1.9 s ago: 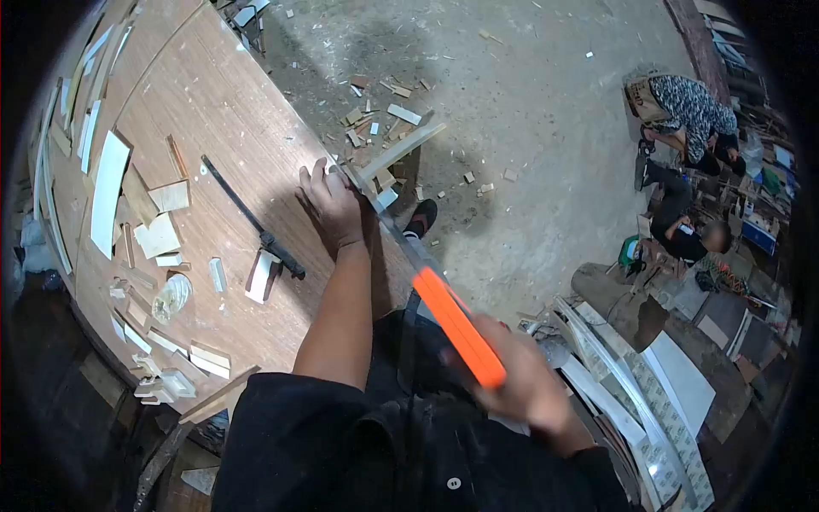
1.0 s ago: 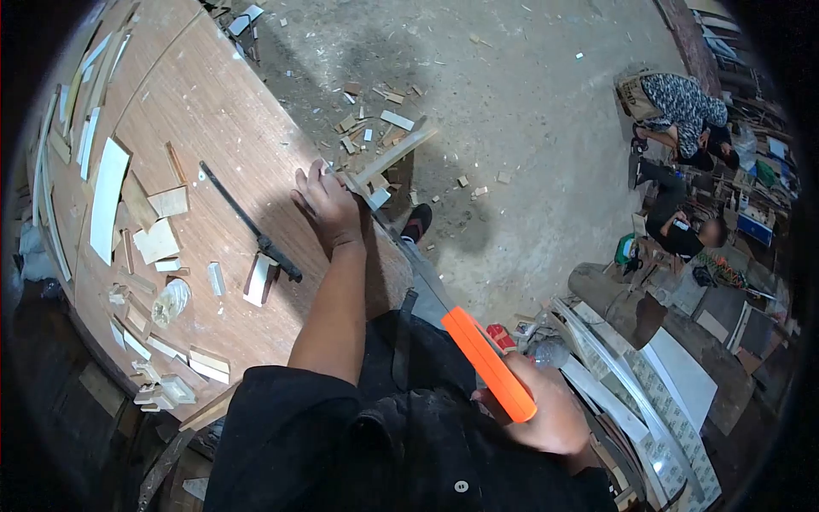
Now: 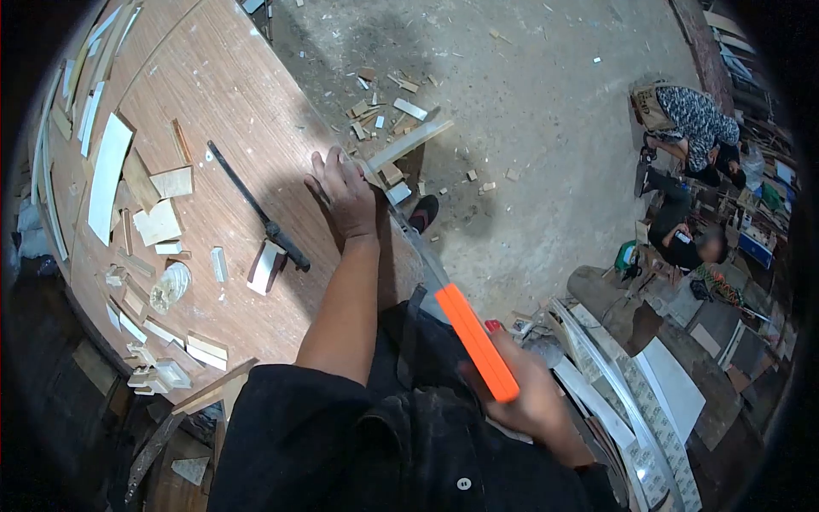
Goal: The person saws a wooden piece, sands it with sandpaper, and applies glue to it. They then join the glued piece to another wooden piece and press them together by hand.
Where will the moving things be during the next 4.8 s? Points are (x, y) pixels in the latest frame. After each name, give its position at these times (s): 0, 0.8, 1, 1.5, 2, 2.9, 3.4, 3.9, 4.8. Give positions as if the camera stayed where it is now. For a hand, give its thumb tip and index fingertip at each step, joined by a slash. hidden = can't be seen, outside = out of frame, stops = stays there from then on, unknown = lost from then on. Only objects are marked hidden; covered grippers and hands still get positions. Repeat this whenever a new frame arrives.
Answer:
hand saw with orange handle: (439, 276) (453, 293) (448, 282) (450, 279) (452, 281) (472, 298) (463, 294) (486, 321) (480, 337)
left hand: (352, 168)/(346, 159) (350, 165)/(350, 165) (351, 169)/(352, 168) (350, 169)/(352, 169) (352, 167)/(354, 166) (359, 174)/(358, 172) (359, 175)/(360, 175) (358, 172)/(357, 170) (353, 166)/(348, 158)
right hand: (457, 371)/(466, 345) (476, 397)/(490, 376) (469, 381)/(482, 358) (473, 371)/(481, 343) (473, 367)/(480, 337) (492, 383)/(496, 353) (489, 378)/(493, 349) (505, 408)/(516, 382) (492, 413)/(499, 388)

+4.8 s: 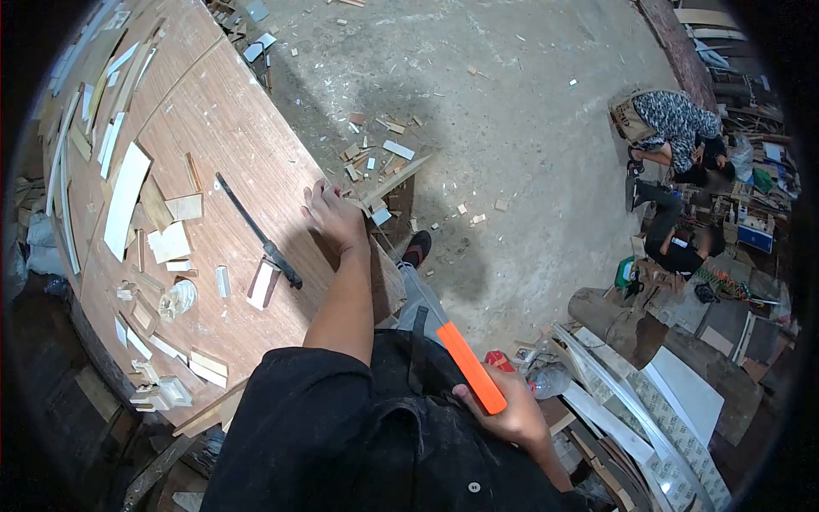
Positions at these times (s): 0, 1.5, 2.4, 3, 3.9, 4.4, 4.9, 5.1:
hand saw with orange handle: (439, 320) (423, 270) (455, 296) (462, 296) (396, 229) (404, 241) (404, 236) (420, 251)
right hand: (456, 392)/(464, 372) (451, 336)/(460, 327) (484, 374)/(492, 359) (492, 360)/(502, 354) (417, 293)/(426, 287) (423, 309)/(436, 303) (427, 312)/(440, 302) (447, 329)/(461, 321)

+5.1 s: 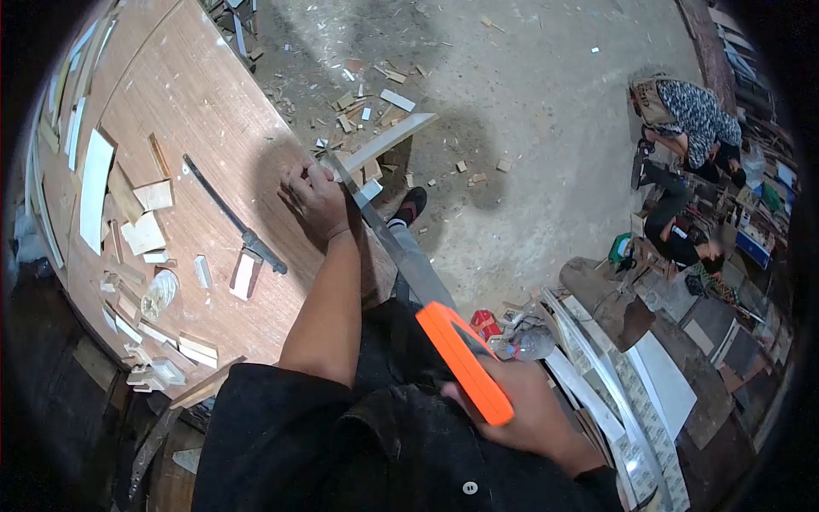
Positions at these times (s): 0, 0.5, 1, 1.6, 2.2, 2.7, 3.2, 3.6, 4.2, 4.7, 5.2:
hand saw with orange handle: (424, 293) (411, 277) (407, 268) (403, 270) (397, 273) (410, 303) (476, 288) (479, 310) (320, 265) (309, 279) (472, 301)
small white-faced wooden piece: (326, 173) (328, 174) (324, 175) (327, 170) (330, 166) (337, 175) (359, 213) (337, 243) (273, 355) (251, 352) (370, 229)
left hand: (317, 170)/(319, 173) (320, 171)/(317, 174) (319, 171)/(322, 176) (320, 170)/(322, 173) (319, 169)/(322, 170) (321, 174)/(324, 172) (318, 187)/(318, 181) (321, 235)/(308, 219) (273, 373)/(284, 350) (260, 370)/(247, 348) (363, 243)/(356, 227)
right hand: (448, 394)/(464, 380) (432, 374)/(445, 359) (429, 355)/(438, 339) (431, 371)/(441, 353) (412, 355)/(423, 339) (419, 369)/(429, 363) (468, 366)/(471, 371) (473, 371)/(477, 371) (370, 322)/(372, 318) (356, 330)/(364, 323) (471, 357)/(477, 345)

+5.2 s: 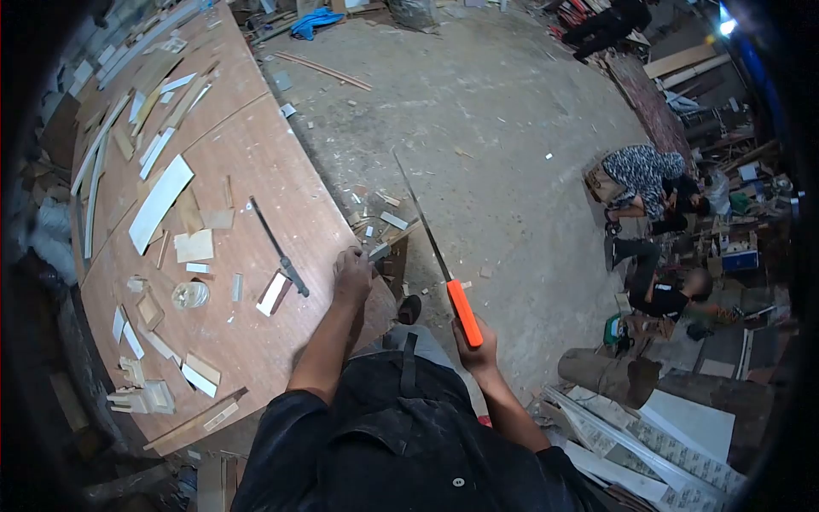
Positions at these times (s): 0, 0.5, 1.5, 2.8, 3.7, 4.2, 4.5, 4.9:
hand saw with orange handle: (447, 273) (428, 277) (428, 290) (416, 280) (481, 302) (450, 306) (452, 309) (450, 315)
small white-faced wooden piece: (376, 253) (376, 249) (360, 233) stops
left hand: (371, 264)/(367, 253) (367, 254)/(363, 246) (349, 226)/(344, 221) (349, 229)/(345, 225) (347, 228)/(347, 223) (345, 227)/(347, 229) stops
right hand: (455, 325)/(459, 317) (455, 326)/(457, 319) (452, 335)/(453, 324) (440, 329)/(445, 319) (508, 352)/(510, 347) (473, 350)/(476, 337) (475, 352)/(476, 337) (474, 360)/(477, 349)

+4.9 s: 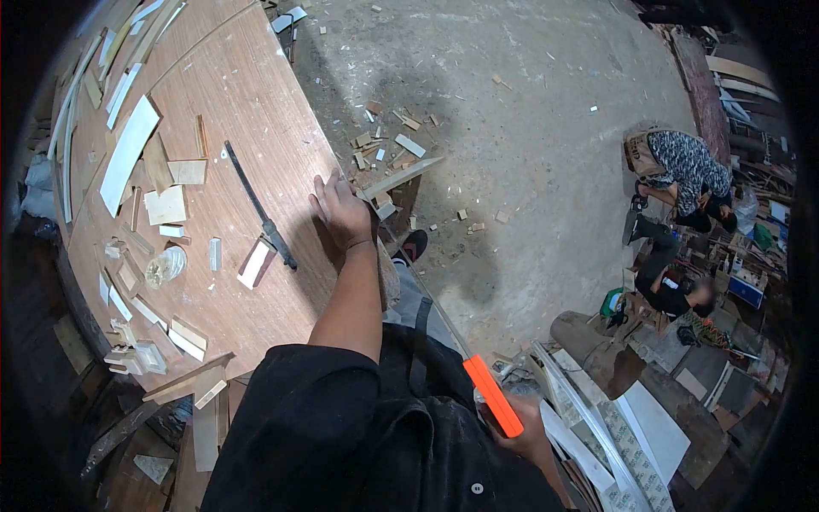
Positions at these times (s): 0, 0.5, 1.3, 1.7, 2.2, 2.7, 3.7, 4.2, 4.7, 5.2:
hand saw with orange handle: (463, 351) (452, 320) (395, 259) (403, 251) (409, 241) (411, 244) (535, 280) (424, 248) (333, 204) (290, 182)
small white-faced wooden piece: (361, 195) (357, 189) (353, 180) (354, 183) hidden hidden hidden (343, 255) (258, 321) (173, 408)
left hand: (344, 188)/(347, 188) (348, 185)/(349, 187) (348, 184)/(347, 185) (344, 183)/(342, 186) (350, 187)/(344, 179) (346, 184)/(345, 186) (340, 201)/(340, 193) (344, 260)/(330, 249) (261, 334)/(258, 313) (164, 418)/(170, 392)
right hand: (478, 414)/(484, 402) (477, 416)/(487, 389) (426, 387)/(444, 356) (425, 355)/(442, 332) (427, 342)/(444, 317) (436, 345)/(444, 323) (537, 356)/(544, 358) (461, 342)/(464, 332) (369, 300)/(364, 292) (285, 293)/(275, 273)

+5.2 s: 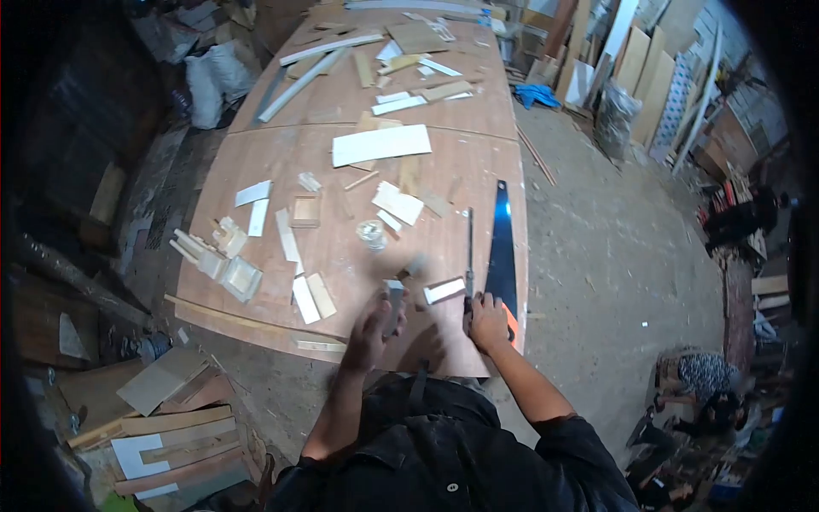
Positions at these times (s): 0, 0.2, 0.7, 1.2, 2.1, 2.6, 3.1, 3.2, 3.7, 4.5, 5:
small white-faced wooden piece: (393, 302) (372, 300) (389, 294) (517, 359) (615, 367) (619, 365) (629, 363) (629, 364) (617, 358) (636, 359) (641, 362)
sanding block with reddish sandpaper: (444, 291) (438, 289) (456, 269) (552, 333) (628, 353) (637, 354) (672, 330) (657, 338) (651, 346) (647, 330) (645, 330)
left hand: (380, 300)/(399, 291) (363, 305)/(385, 296) (378, 295)/(400, 297) (517, 340)/(526, 357) (621, 368)/(617, 352) (625, 364)/(620, 349) (634, 370)/(624, 357) (634, 370)/(626, 356) (625, 367)/(621, 353) (640, 348)/(638, 358) (643, 354)/(643, 358)
right hand: (472, 315)/(476, 299) (451, 303)/(442, 283) (450, 288)/(458, 262) (557, 372)/(575, 335) (643, 380)/(656, 355) (652, 380)/(666, 355) (690, 362)/(684, 317) (674, 371)/(673, 327) (652, 379)/(680, 337) (651, 355)/(678, 336) (651, 357)/(675, 323)

